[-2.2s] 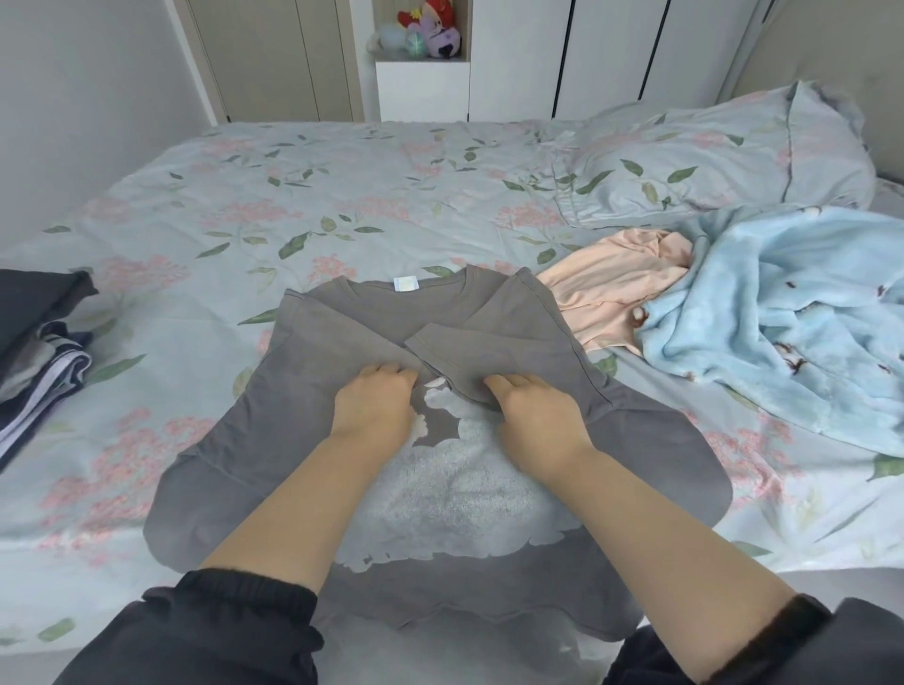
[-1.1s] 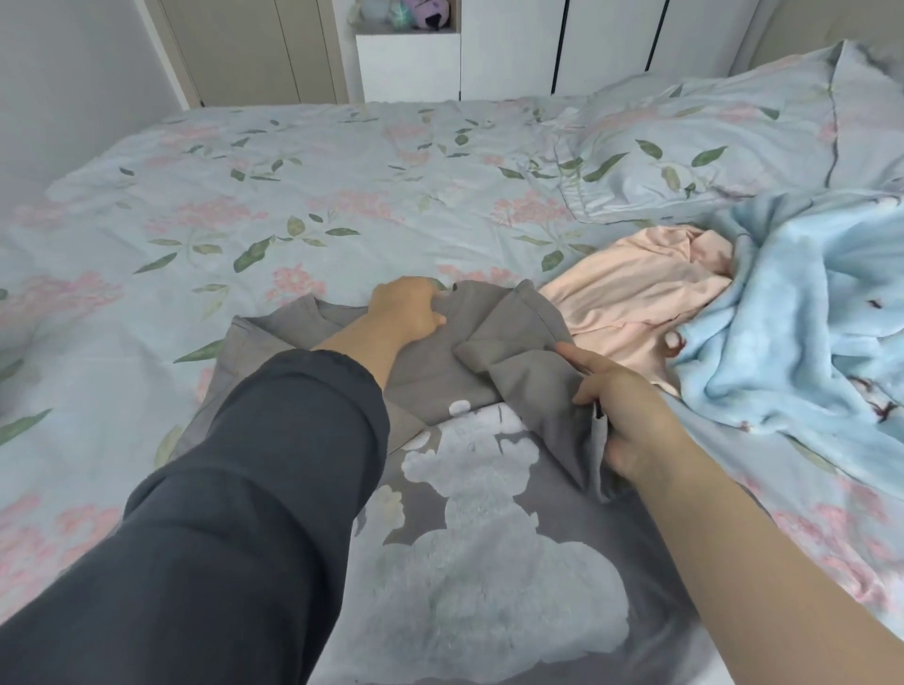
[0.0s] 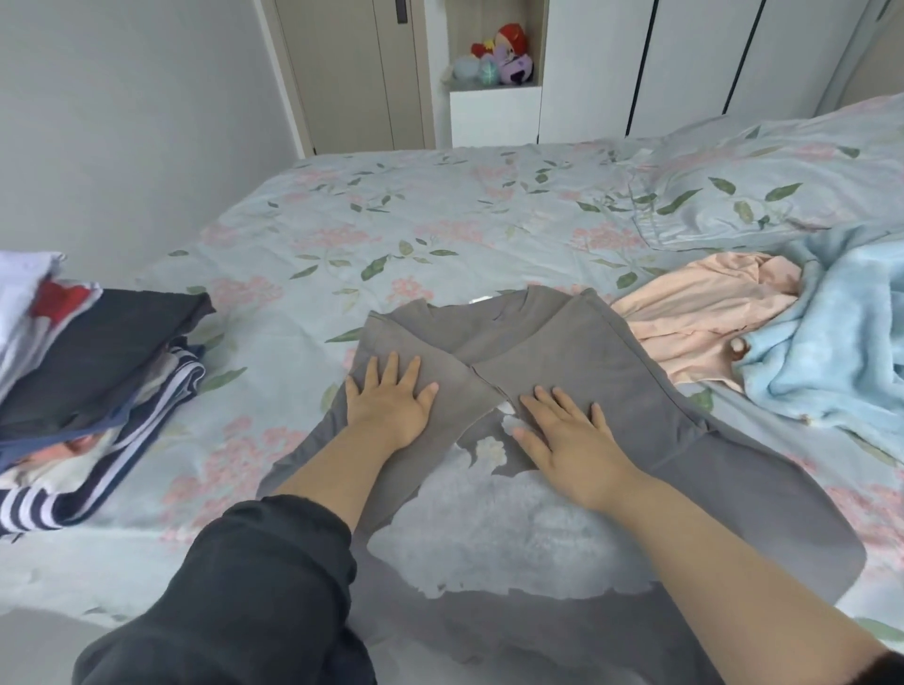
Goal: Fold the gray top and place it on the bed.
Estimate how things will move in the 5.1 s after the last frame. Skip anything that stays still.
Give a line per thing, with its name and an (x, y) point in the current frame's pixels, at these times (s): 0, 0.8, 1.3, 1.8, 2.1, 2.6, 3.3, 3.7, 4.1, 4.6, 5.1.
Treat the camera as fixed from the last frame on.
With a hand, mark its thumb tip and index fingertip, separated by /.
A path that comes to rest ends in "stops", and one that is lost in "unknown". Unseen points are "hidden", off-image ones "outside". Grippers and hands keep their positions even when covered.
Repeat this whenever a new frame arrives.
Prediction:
gray printed top: (516, 480) (504, 460) (507, 467) (519, 506) (514, 501) (520, 503) (524, 500) (522, 501) (525, 469) (501, 400) (511, 469)
left hand: (433, 379)/(415, 352) (390, 302)/(393, 300) (374, 294)/(376, 292) (361, 470)/(361, 469) (328, 381)/(321, 393) (342, 400)/(319, 355) (399, 401)/(393, 370) (389, 404)/(387, 381) (362, 313)/(343, 302) (316, 222)/(330, 220) (313, 357)/(330, 337)
right hand: (515, 426)/(522, 392) (564, 285)/(562, 288) (605, 286)/(598, 279) (673, 409)/(649, 401) (665, 386)/(669, 405) (646, 363)/(669, 374) (609, 391)/(615, 359) (604, 365)/(594, 364) (656, 280)/(650, 265) (622, 199)/(604, 183) (668, 324)/(654, 307)

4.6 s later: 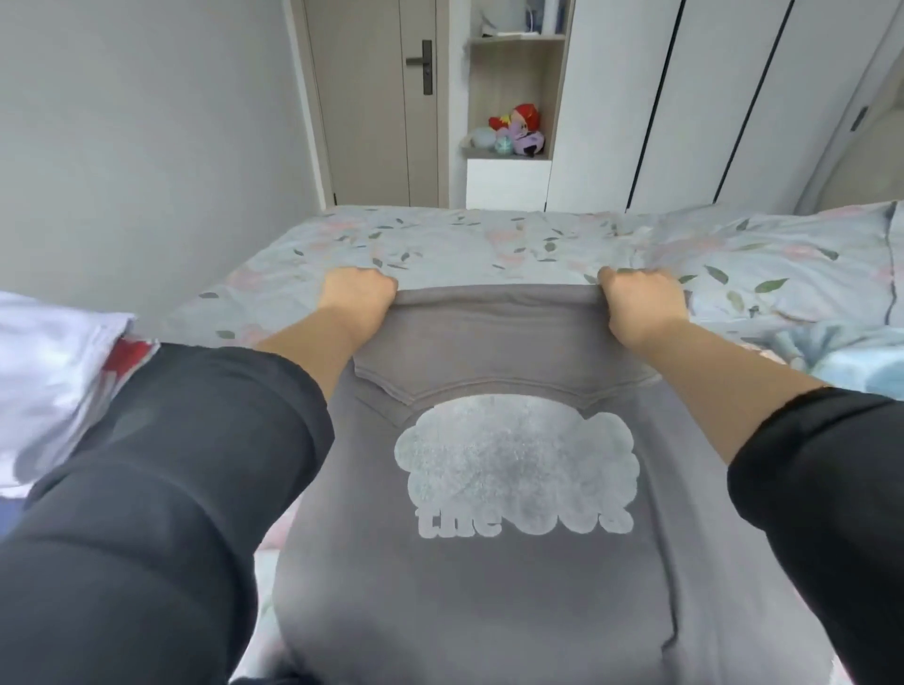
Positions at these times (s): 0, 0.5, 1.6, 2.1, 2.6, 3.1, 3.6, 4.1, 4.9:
gray printed top: (516, 473) (522, 540) (520, 555) (527, 548) (527, 548) (530, 546) (517, 548) (512, 538) (517, 508)
left hand: (361, 299)/(373, 297) (347, 421)/(364, 404) (354, 485)/(375, 478) (467, 463)/(474, 426) (483, 469)/(474, 430) (484, 470)/(476, 431) (410, 448)/(395, 418) (401, 448)/(401, 436) (361, 435)/(373, 426)
right hand: (631, 302)/(615, 286) (669, 417)/(657, 399) (689, 487)/(678, 473) (549, 464)/(551, 426) (643, 449)/(662, 434) (670, 447)/(689, 419) (589, 458)/(592, 426) (614, 442)/(613, 424) (689, 457)/(676, 425)

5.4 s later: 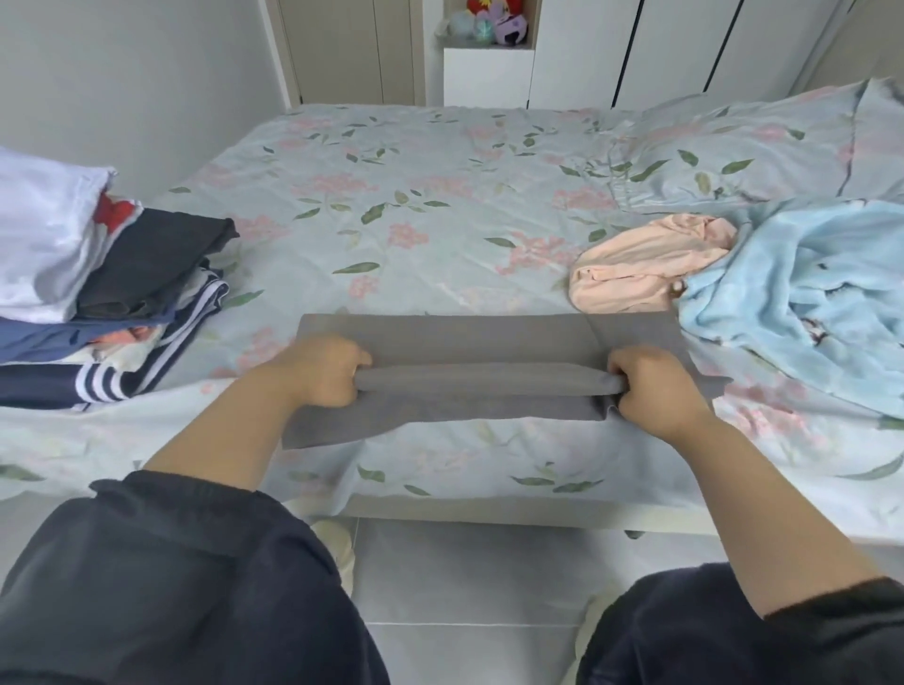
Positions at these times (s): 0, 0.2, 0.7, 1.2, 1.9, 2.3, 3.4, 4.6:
gray printed top: (487, 370) (493, 372) (493, 372) (501, 371) (494, 317) (506, 343) (489, 347) (525, 340)
left hand: (348, 391)/(345, 384) (410, 340)/(397, 366) (453, 339)/(450, 313) (405, 362)/(406, 337) (357, 338)/(377, 320) (389, 337)/(391, 332) (412, 325)/(399, 298) (455, 295)/(468, 275)
right hand: (628, 399)/(622, 390) (620, 350)/(596, 366) (643, 299)/(665, 322) (596, 353)/(596, 337) (629, 329)/(617, 312) (654, 326)/(659, 326) (553, 337)/(566, 310) (550, 294)/(525, 312)

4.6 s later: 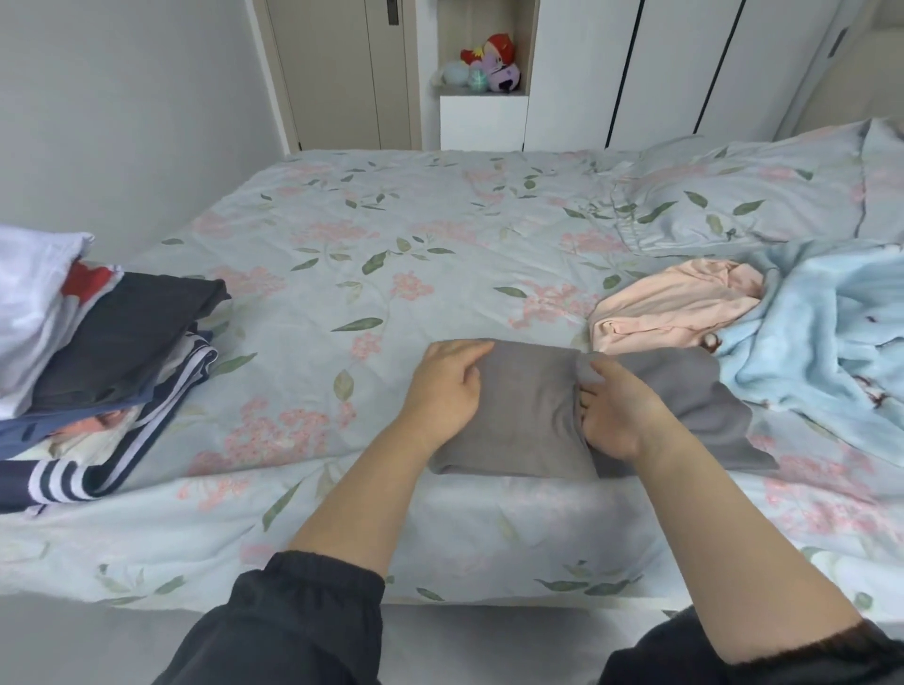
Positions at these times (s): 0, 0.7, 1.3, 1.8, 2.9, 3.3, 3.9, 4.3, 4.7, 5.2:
gray printed top: (551, 410) (621, 391) (617, 414) (622, 416) (10, 115) outside outside outside outside outside
folded white top with red patch: (35, 308) (35, 308) (35, 308) (35, 308) (35, 308) (35, 308) outside outside outside outside
left hand: (472, 362)/(485, 337) (568, 371)/(564, 342) (544, 384)/(525, 371) (555, 425)/(554, 437) outside outside outside outside outside outside
right hand: (577, 358)/(548, 376) (720, 370)/(703, 334) (703, 388)/(728, 414) (697, 419)/(693, 416) (158, 118)/(149, 100) (32, 301)/(37, 293) outside/(9, 317) outside outside (89, 213)/(145, 205)

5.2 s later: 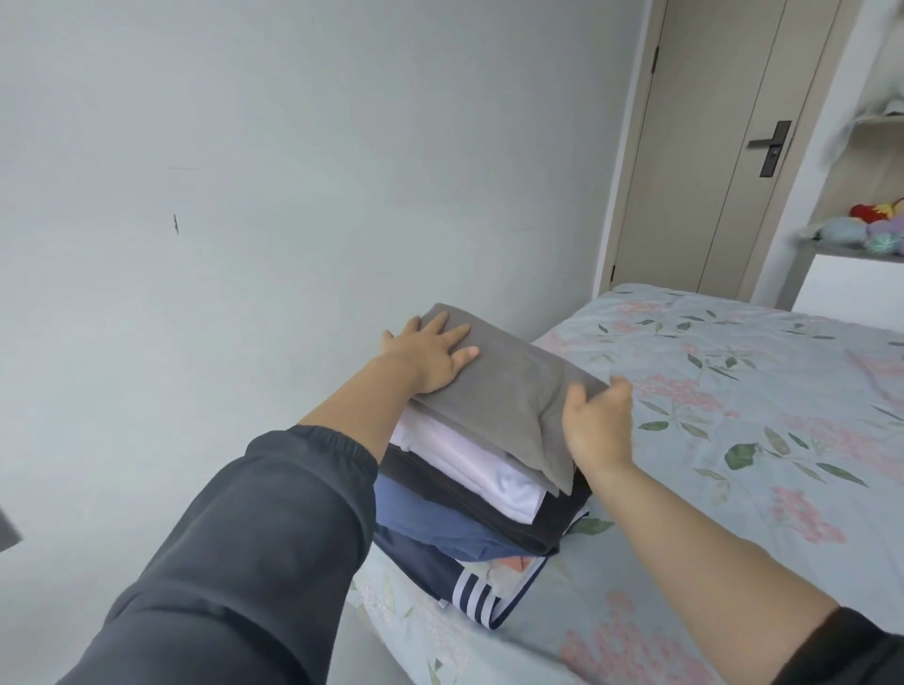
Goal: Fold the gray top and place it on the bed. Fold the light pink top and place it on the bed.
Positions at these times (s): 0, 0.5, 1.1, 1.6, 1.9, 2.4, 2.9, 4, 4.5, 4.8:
gray printed top: (501, 393) (481, 393) stops
left hand: (474, 344)/(466, 324) (454, 374)/(451, 361) (535, 395)/(534, 354) outside outside outside outside outside outside outside
right hand: (577, 386)/(605, 380) (488, 389)/(494, 378) (584, 423)/(599, 381) outside outside outside outside outside outside outside

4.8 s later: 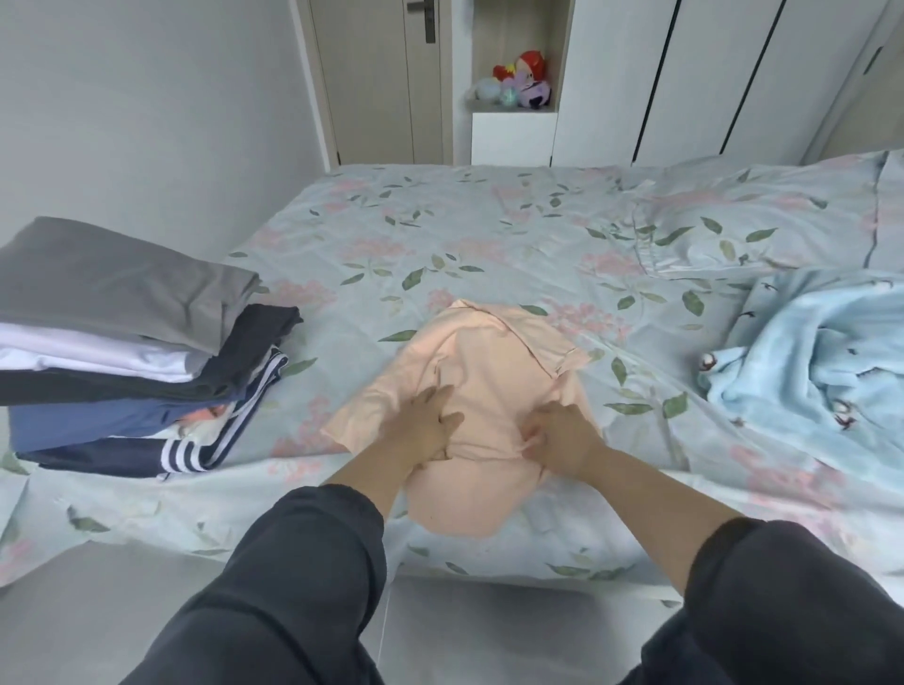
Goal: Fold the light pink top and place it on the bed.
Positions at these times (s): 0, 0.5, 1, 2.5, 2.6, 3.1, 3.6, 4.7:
light pink top: (480, 410) (514, 390) (517, 405) (567, 424) (555, 409) (547, 303) (557, 3) (518, 389)
left hand: (458, 414)/(446, 384) (393, 403)/(395, 404) (438, 315)/(455, 289) (503, 288)/(492, 290) (493, 312)/(479, 294) outside/(360, 9) unknown
right hand: (523, 450)/(524, 435) (656, 366)/(673, 369) (496, 335)/(483, 329) (565, 333)/(571, 336) (580, 295)/(588, 303) (713, 72)/(705, 71) outside (650, 237)/(646, 246)

